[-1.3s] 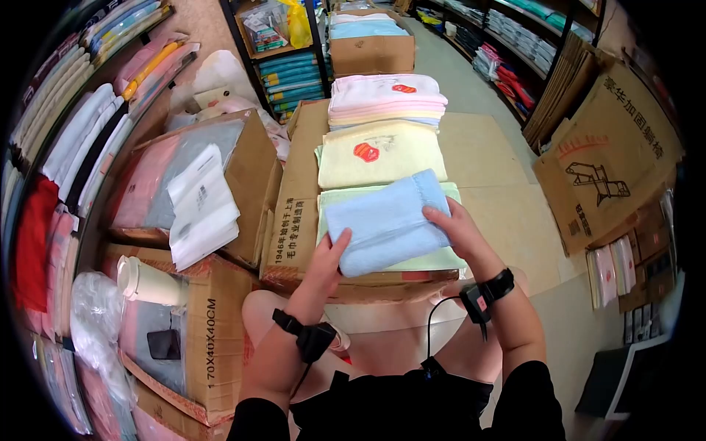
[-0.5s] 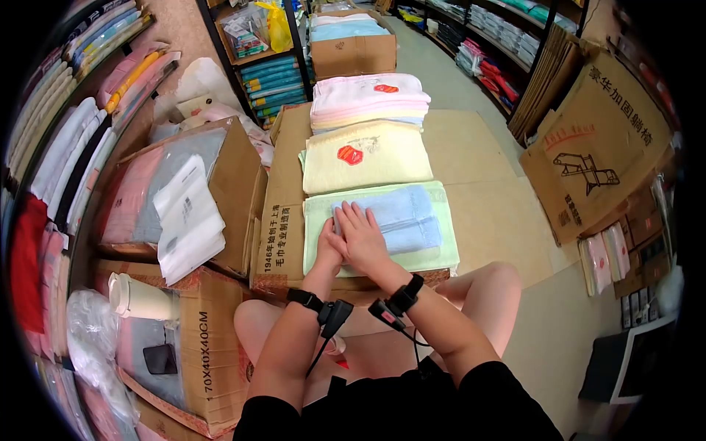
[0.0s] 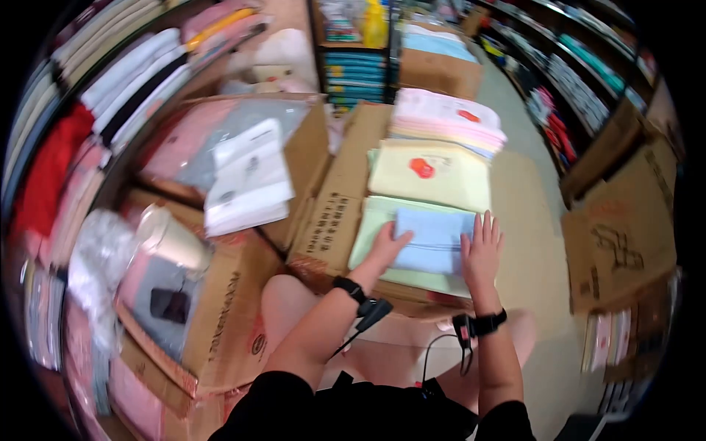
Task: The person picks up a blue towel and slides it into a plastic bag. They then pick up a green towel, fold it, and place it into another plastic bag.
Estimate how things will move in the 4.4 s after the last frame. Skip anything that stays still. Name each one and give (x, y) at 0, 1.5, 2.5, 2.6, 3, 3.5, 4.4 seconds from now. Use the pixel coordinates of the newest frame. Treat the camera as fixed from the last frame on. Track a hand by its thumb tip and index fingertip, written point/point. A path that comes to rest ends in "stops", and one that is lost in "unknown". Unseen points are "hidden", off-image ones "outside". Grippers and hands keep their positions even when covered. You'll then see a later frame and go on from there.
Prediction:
translucent plastic bag: (247, 168) (251, 162) (250, 161) (252, 161) (247, 162) (244, 165) (413, 194)
left hand: (419, 232)/(409, 224) (250, 178)/(243, 185) (250, 171)/(248, 176) (254, 175)/(252, 176) (264, 185)/(262, 185) (252, 168)/(246, 169) (418, 239)/(419, 232)
right hand: (456, 240)/(472, 218) (420, 250)/(430, 229) (419, 237)/(429, 219) (381, 227)/(387, 215) (267, 177)/(269, 191) (265, 178)/(265, 189) (427, 232)/(425, 217)

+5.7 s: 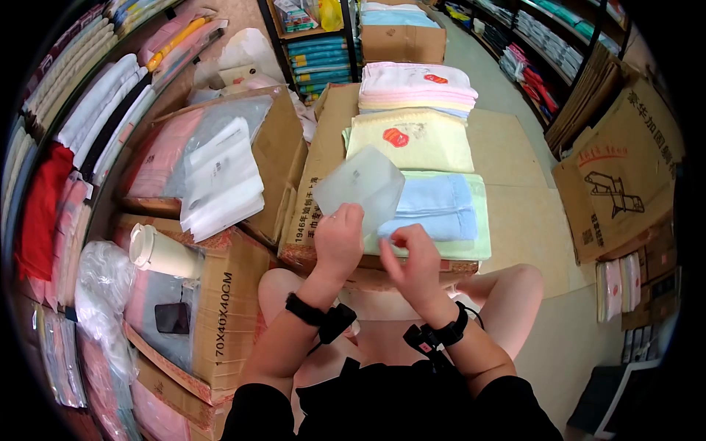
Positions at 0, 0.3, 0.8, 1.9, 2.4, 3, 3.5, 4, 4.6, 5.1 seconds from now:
light blue towel: (428, 208) (428, 208) (428, 208) (428, 208) (421, 216) (431, 213) (444, 206) (432, 242) (434, 235) (421, 240)
translucent plastic bag: (361, 192) (369, 203) (368, 204) (334, 204) (340, 208) (350, 208) (356, 184) (359, 193) (352, 178) (374, 184)
left hand: (358, 215)/(358, 211) (359, 218)/(358, 213) (384, 269)/(392, 261) (315, 222)/(313, 220) (323, 229)/(319, 225) (338, 230)/(335, 228) (338, 198)/(335, 198) (378, 203)/(372, 201) (387, 231)/(391, 221) (376, 233)/(360, 225)
right hand: (390, 239)/(395, 235) (374, 245)/(369, 226) (366, 207)/(366, 178) (415, 190)/(409, 171) (421, 211)/(416, 187) (402, 236)/(405, 189) (441, 210)/(437, 176) (427, 252)/(419, 206) (418, 241)/(419, 192) (414, 235)/(417, 191)

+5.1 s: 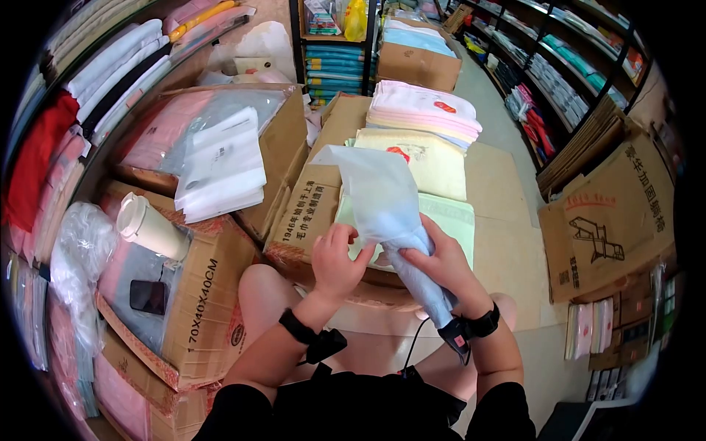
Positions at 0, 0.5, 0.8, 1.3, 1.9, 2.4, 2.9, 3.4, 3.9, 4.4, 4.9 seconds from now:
light blue towel: (414, 256) (421, 260) (420, 257) (408, 229) (408, 238) (402, 236) (391, 236) (386, 217) (405, 228) (407, 225) (411, 216)
translucent plastic bag: (376, 196) (382, 207) (387, 215) (378, 198) (365, 206) (366, 206) (360, 203) (369, 186) (393, 180) (396, 184) (400, 188)
left hand: (370, 244)/(356, 233) (373, 257)/(372, 255) (392, 281)/(391, 275) (387, 257)/(384, 248) (387, 240)/(380, 226) (384, 231)/(376, 209) (385, 218)/(380, 219) (402, 246)/(405, 243) (381, 247)/(369, 238) (380, 243)/(380, 255) (401, 236)/(396, 234)
right hand: (406, 251)/(415, 209) (415, 239)/(419, 210) (417, 235)/(419, 213) (389, 231)/(408, 178) (434, 249)/(448, 225) (412, 255)/(414, 235) (410, 266)/(407, 238) (398, 267)/(404, 239) (424, 249)/(426, 237) (431, 246)/(431, 234) (417, 248)/(433, 223)

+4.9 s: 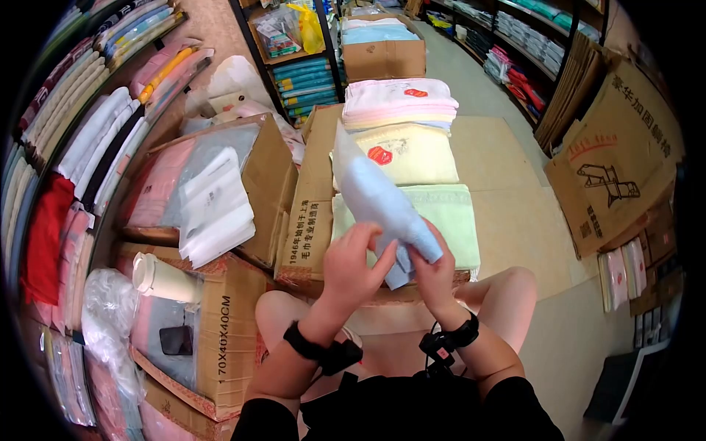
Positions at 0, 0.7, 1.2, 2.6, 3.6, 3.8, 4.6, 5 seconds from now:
light blue towel: (390, 216) (375, 212) (390, 213) (371, 230) (390, 230) (385, 250) (358, 234) (358, 248)
translucent plastic bag: (374, 191) (364, 198) (381, 197) (366, 225) (390, 228) (387, 248) (360, 232) (361, 248)
left hand: (384, 239)/(379, 238) (419, 257)/(419, 250) (383, 261)/(383, 267) (416, 275)/(416, 267) (372, 245)/(357, 230) (338, 235)/(335, 216) (318, 241)/(314, 230) (390, 251)/(378, 221)
right hand: (408, 245)/(418, 217) (394, 257)/(395, 236) (420, 235)/(418, 224) (386, 264)/(390, 252) (425, 232)/(423, 219) (417, 240)/(414, 227) (422, 228)/(423, 235) (404, 250)/(409, 258)

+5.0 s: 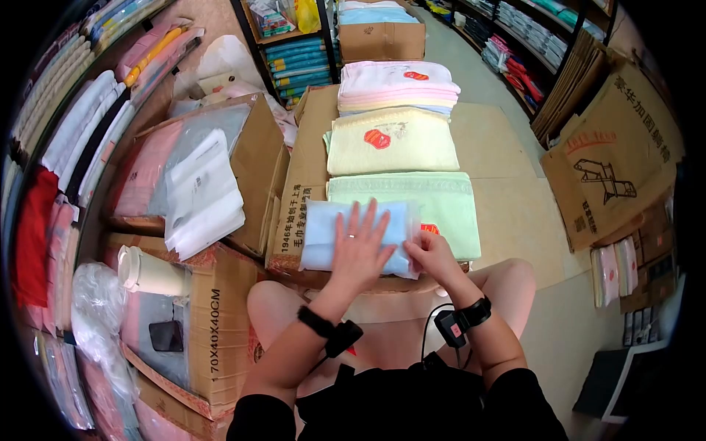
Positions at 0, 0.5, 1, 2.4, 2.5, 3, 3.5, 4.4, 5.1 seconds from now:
light blue towel: (355, 237) (358, 239) (387, 248) (391, 284) (391, 286) (393, 289) (395, 286) (403, 287) (403, 283)
translucent plastic bag: (359, 237) (361, 238) (387, 244) (391, 282) (390, 284) (393, 286) (395, 282) (402, 283) (403, 279)
left hand: (389, 241)/(377, 209) (394, 270)/(405, 237) (365, 233)/(370, 218) (364, 261)/(370, 241) (368, 271)/(376, 256) (361, 259)/(367, 257) (373, 264)/(377, 252) (385, 279)/(382, 270) (389, 278)/(384, 277)
right hand: (404, 241)/(408, 249) (416, 239)/(418, 250) (431, 233)/(430, 195) (432, 255)/(423, 250) (429, 256)/(423, 251) (432, 255)/(425, 247) (425, 254)/(419, 241) (423, 266)/(416, 263) (427, 266)/(423, 262)

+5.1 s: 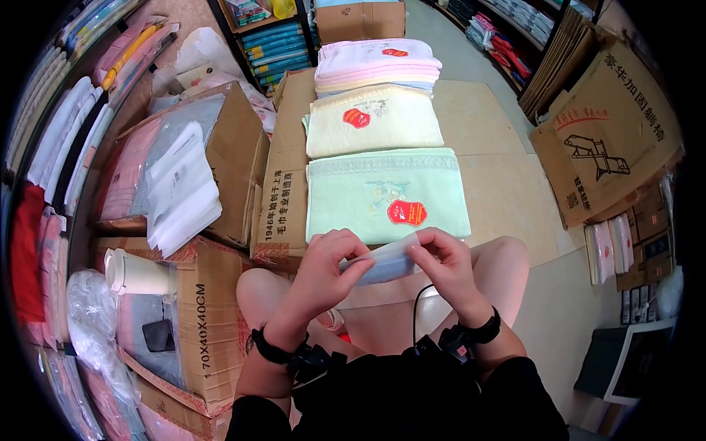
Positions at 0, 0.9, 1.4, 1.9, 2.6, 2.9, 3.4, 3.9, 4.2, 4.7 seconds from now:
light blue towel: (385, 267) (385, 279) (385, 287) (382, 293) (384, 301) (383, 304) (383, 302) (386, 314) (386, 310) (396, 283)
translucent plastic bag: (385, 262) (385, 276) (385, 286) (382, 289) (384, 299) (383, 302) (383, 300) (385, 310) (386, 308) (394, 280)
left hand: (369, 262)/(365, 261) (381, 270)/(374, 267) (386, 274)/(380, 272) (384, 279)/(376, 278) (358, 313)/(347, 314) (340, 326)/(335, 326) (340, 323)/(331, 310) (371, 318)/(360, 315) (343, 331)/(336, 330) (356, 301)/(358, 281)
right hand: (410, 247)/(406, 243) (396, 258)/(397, 254) (392, 266)/(396, 264) (392, 265)/(397, 262) (405, 278)/(412, 276) (415, 278)/(420, 275) (409, 279)/(413, 276) (394, 296)/(402, 293) (416, 284)/(421, 281) (453, 235)/(445, 248)

